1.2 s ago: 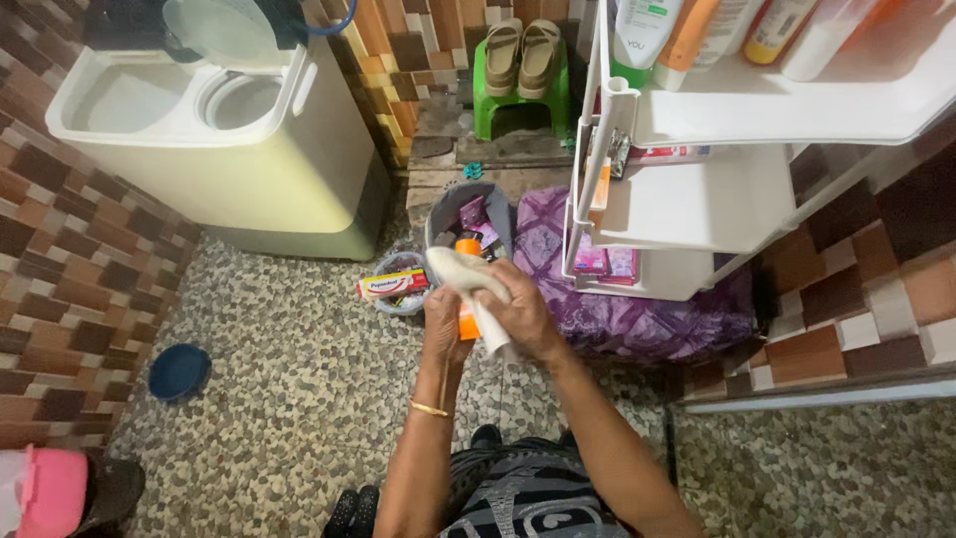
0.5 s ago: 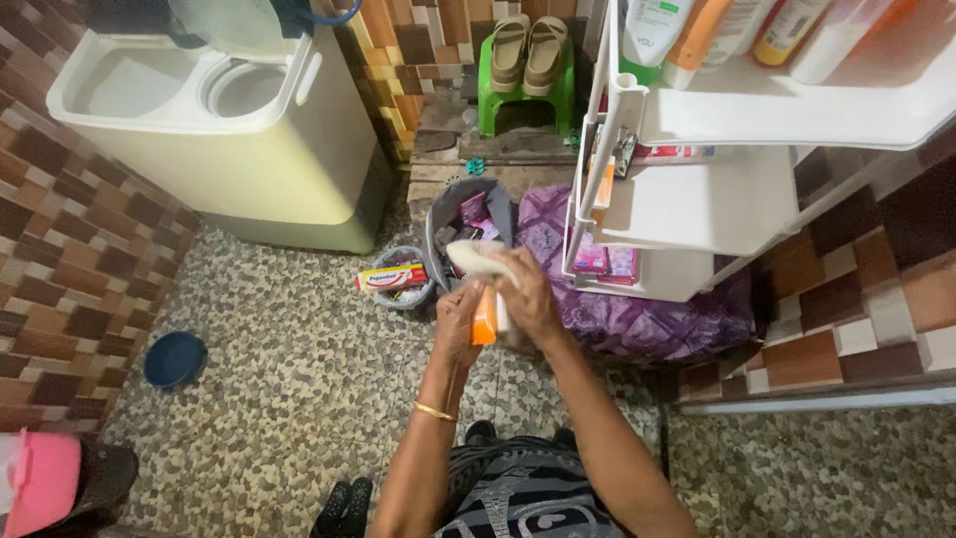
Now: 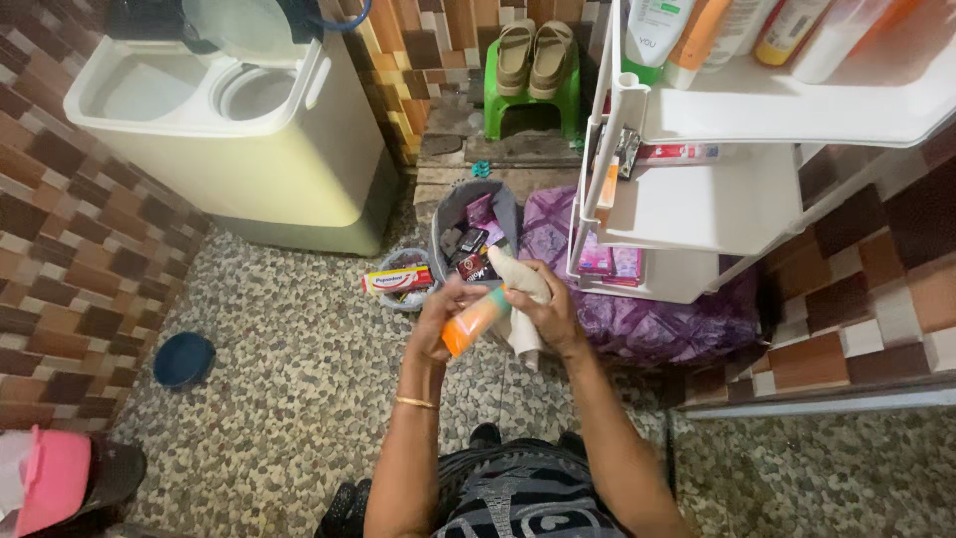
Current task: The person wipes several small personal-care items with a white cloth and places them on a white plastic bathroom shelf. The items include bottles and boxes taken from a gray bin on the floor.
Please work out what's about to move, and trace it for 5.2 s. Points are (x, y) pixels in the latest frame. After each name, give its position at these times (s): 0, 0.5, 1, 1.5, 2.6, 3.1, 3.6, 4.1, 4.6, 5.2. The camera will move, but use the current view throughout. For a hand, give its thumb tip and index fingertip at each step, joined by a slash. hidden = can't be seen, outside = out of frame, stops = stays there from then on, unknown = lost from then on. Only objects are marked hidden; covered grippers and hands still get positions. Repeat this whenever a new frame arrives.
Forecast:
orange tube with teal stripe: (475, 320) (461, 275) (489, 288) (480, 290) (464, 289) (468, 298) (470, 287) (472, 298) (477, 280) (475, 298)
white cloth: (521, 290) (509, 297) (476, 276) (468, 282) (450, 313) (471, 262) (457, 285) (469, 258) (466, 278) (477, 272)
left hand: (456, 277)/(485, 289) (450, 273)/(471, 266) (473, 284)/(494, 276) (463, 287)/(484, 283) (445, 281)/(465, 279) (449, 280)/(465, 274) (454, 282)/(473, 274) (448, 277)/(475, 270) (420, 280)/(471, 267) (436, 287)/(488, 277)
right hand: (507, 294)/(510, 269) (507, 299)/(521, 280) (486, 289)/(482, 270) (476, 299)/(473, 275) (450, 343)/(449, 315) (479, 279)/(478, 255) (466, 304)/(463, 278) (477, 284)/(477, 255) (468, 301)/(468, 277) (481, 296)/(478, 269)

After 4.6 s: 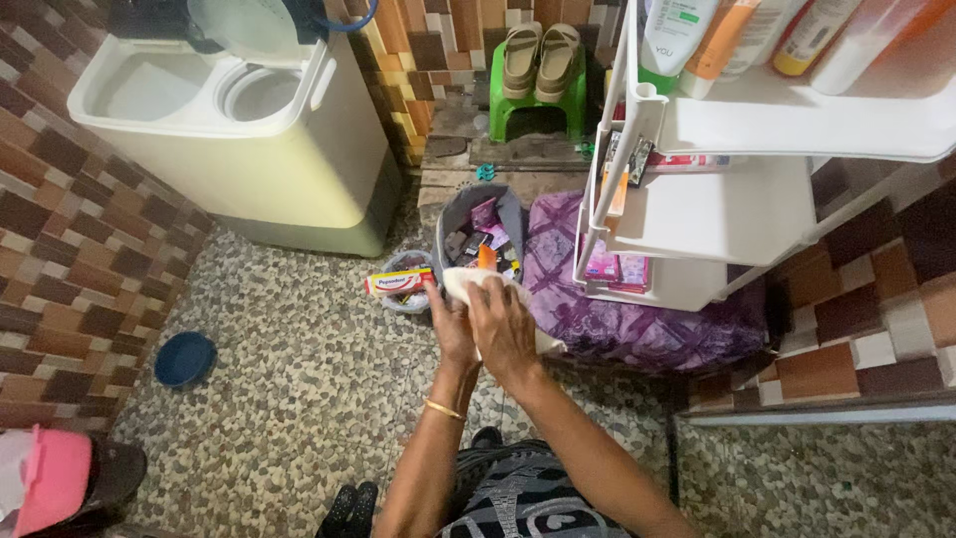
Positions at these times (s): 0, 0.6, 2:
left hand: (425, 286)/(477, 273) (441, 293)/(494, 283) (418, 295)/(461, 279)

